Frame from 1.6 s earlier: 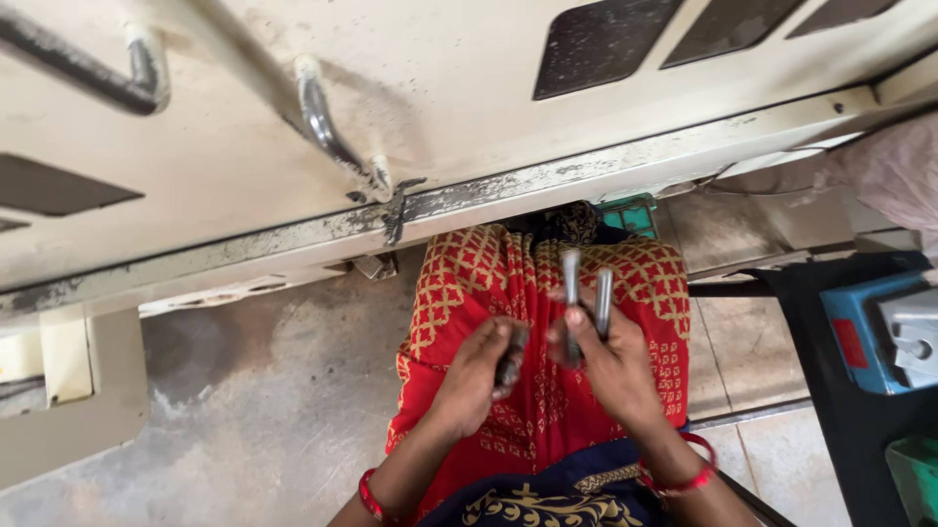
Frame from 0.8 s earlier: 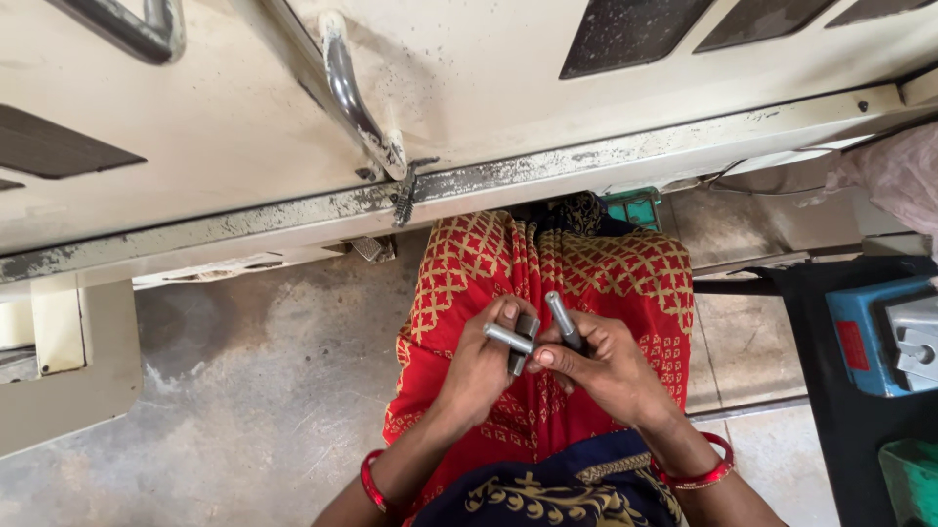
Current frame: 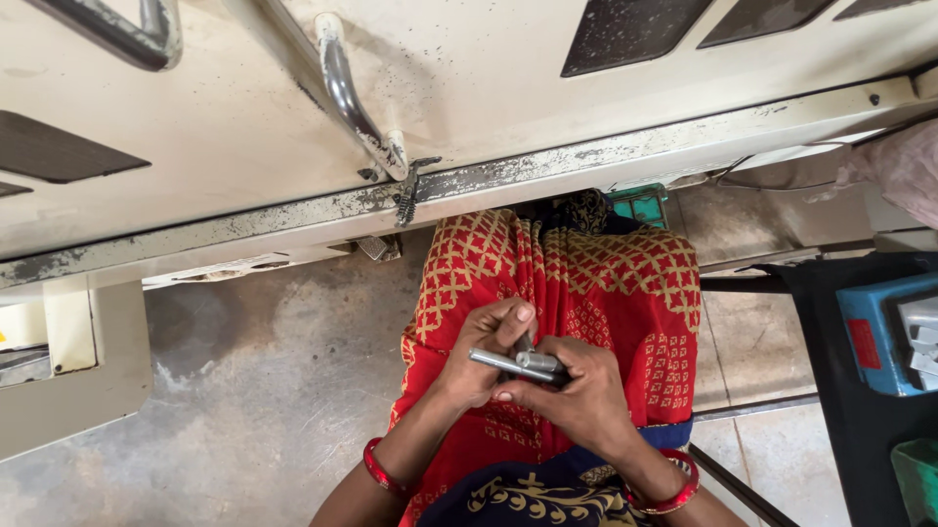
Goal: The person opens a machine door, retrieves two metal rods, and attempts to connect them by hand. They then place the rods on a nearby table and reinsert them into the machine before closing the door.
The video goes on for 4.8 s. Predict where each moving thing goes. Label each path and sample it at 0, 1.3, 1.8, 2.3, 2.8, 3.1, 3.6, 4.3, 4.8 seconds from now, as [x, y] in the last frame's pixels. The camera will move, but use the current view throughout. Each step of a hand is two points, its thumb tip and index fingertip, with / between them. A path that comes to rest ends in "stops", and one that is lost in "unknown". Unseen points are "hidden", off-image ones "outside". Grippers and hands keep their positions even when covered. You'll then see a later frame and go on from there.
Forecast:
machined steel rod: [510, 365] [514, 323] [514, 331] [557, 350] [563, 376] [559, 368] [575, 308] [548, 359] [764, 352]
machined steel rod: [541, 363] [561, 338] [562, 355] [602, 339] [609, 347] [595, 349] [590, 315] [567, 353] [767, 363]
small metal snap gauge: [523, 346] [539, 335] [540, 339] [501, 348] [499, 363] [497, 360] [480, 330] [483, 334] [485, 336]
left hand: [528, 308]/[525, 342] [516, 337]/[544, 324] [523, 332]/[540, 322] [530, 338]/[554, 326] [536, 354]/[570, 346] [535, 350]/[563, 340] [516, 313]/[522, 301] [553, 369]/[560, 331] [519, 335]/[526, 289]
right hand: [502, 395]/[532, 377] [535, 354]/[536, 388] [536, 361]/[543, 379] [581, 353]/[549, 369] [594, 372]/[551, 393] [577, 374]/[542, 390] [575, 306]/[557, 313] [519, 350]/[505, 322] [743, 353]/[736, 344]

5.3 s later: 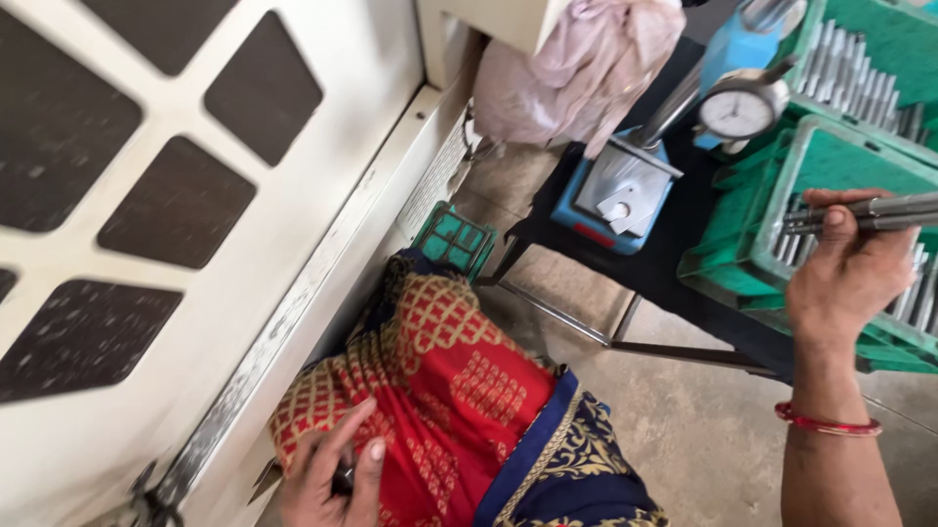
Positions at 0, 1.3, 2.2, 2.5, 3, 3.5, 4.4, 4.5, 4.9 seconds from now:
small metal snap gauge: [344, 476] [463, 403] [643, 275] [636, 281] stops
silver metal V-block: [623, 206] [623, 206] [623, 206] [623, 206] [623, 206] [623, 206] [634, 232] stops
left hand: [376, 440]/[360, 404] [450, 409]/[452, 363] outside [577, 526]/[598, 505] [440, 476]/[456, 455] [459, 478]/[475, 462] [463, 473]/[476, 456] stops
right hand: [833, 203]/[827, 205] [569, 371]/[542, 369] [646, 283]/[642, 302] [765, 240]/[765, 261] [760, 204]/[776, 194] [637, 245]/[643, 222] [619, 244]/[638, 230] [624, 244]/[641, 229] [627, 242]/[633, 226]

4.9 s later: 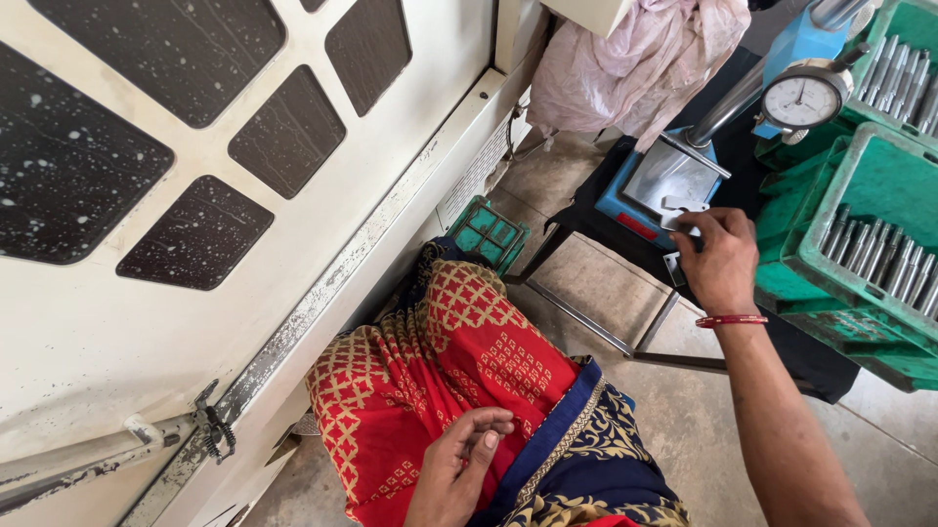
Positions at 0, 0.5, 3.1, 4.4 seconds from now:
silver metal V-block: [682, 217] [646, 180] [611, 222] hidden
dark steel rod with turned end: hidden hidden [487, 407] outside
dark steel rod with turned end: hidden hidden [505, 412] outside
left hand: [493, 431]/[505, 418] [490, 432]/[501, 417] [433, 402]/[482, 376] outside/[270, 488]
right hand: [672, 234]/[680, 219] [667, 192]/[652, 183] [488, 403]/[465, 401] outside

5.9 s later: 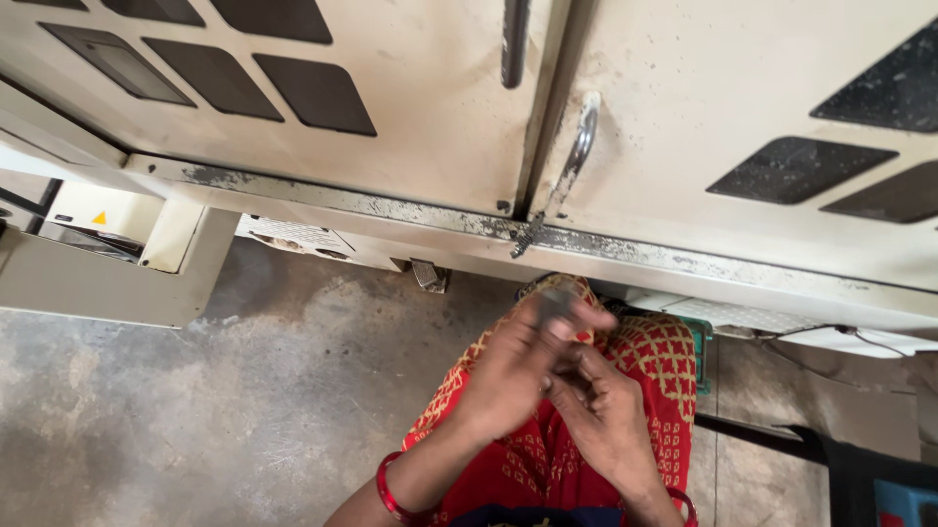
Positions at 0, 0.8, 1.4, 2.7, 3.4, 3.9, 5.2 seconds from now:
dark steel rod with turned end: [554, 307] [462, 75] [455, 80] [470, 92] [467, 67] [435, 62] [349, 89]
dark steel rod with turned end: hidden [632, 223] [567, 186] [568, 183] [567, 187] [566, 186] [574, 199]
cream sliding machine door with long painted handle: [322, 102] [322, 102] [322, 102] [322, 102] [303, 63] [244, 39] [164, 43]
cream sliding machine door with short chrome handle: [755, 139] [755, 139] [755, 139] [755, 139] [752, 49] [797, 18] outside
left hand: [564, 317]/[583, 308] [500, 61]/[539, 52] [491, 68]/[527, 77] [513, 78]/[533, 63] [502, 68]/[539, 86] [456, 60]/[496, 92] [342, 57]/[380, 83]
right hand: [553, 383]/[553, 347] [596, 209]/[607, 164] [526, 168]/[553, 170] [522, 169]/[552, 182] [520, 162]/[543, 168] [522, 156]/[543, 165] [535, 155]/[549, 170]

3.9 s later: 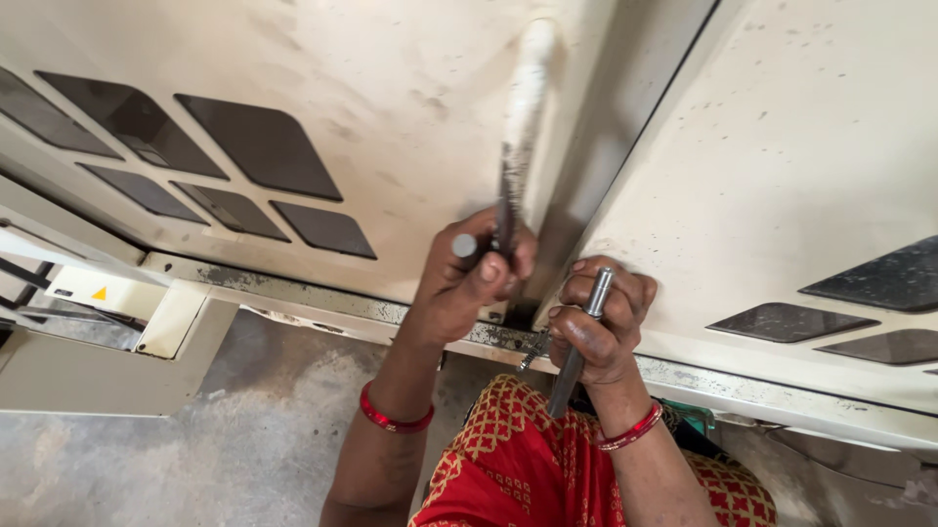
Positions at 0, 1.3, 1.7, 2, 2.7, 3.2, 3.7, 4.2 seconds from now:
dark steel rod with turned end: [472, 247] [394, 261] [391, 265] [391, 262] [394, 261] [393, 261] [392, 262] [400, 261]
cream sliding machine door with long painted handle: [286, 146] [218, 150] [218, 156] [221, 155] [226, 152] [223, 154] [222, 156] [236, 148]
cream sliding machine door with short chrome handle: [784, 205] [802, 189] [800, 192] [801, 193] [797, 198] [792, 198] [789, 198] [804, 203]
left hand: [494, 261]/[522, 264] [393, 245]/[419, 248] [394, 251]/[418, 250] [394, 248]/[417, 248] [397, 249]/[420, 249] stops

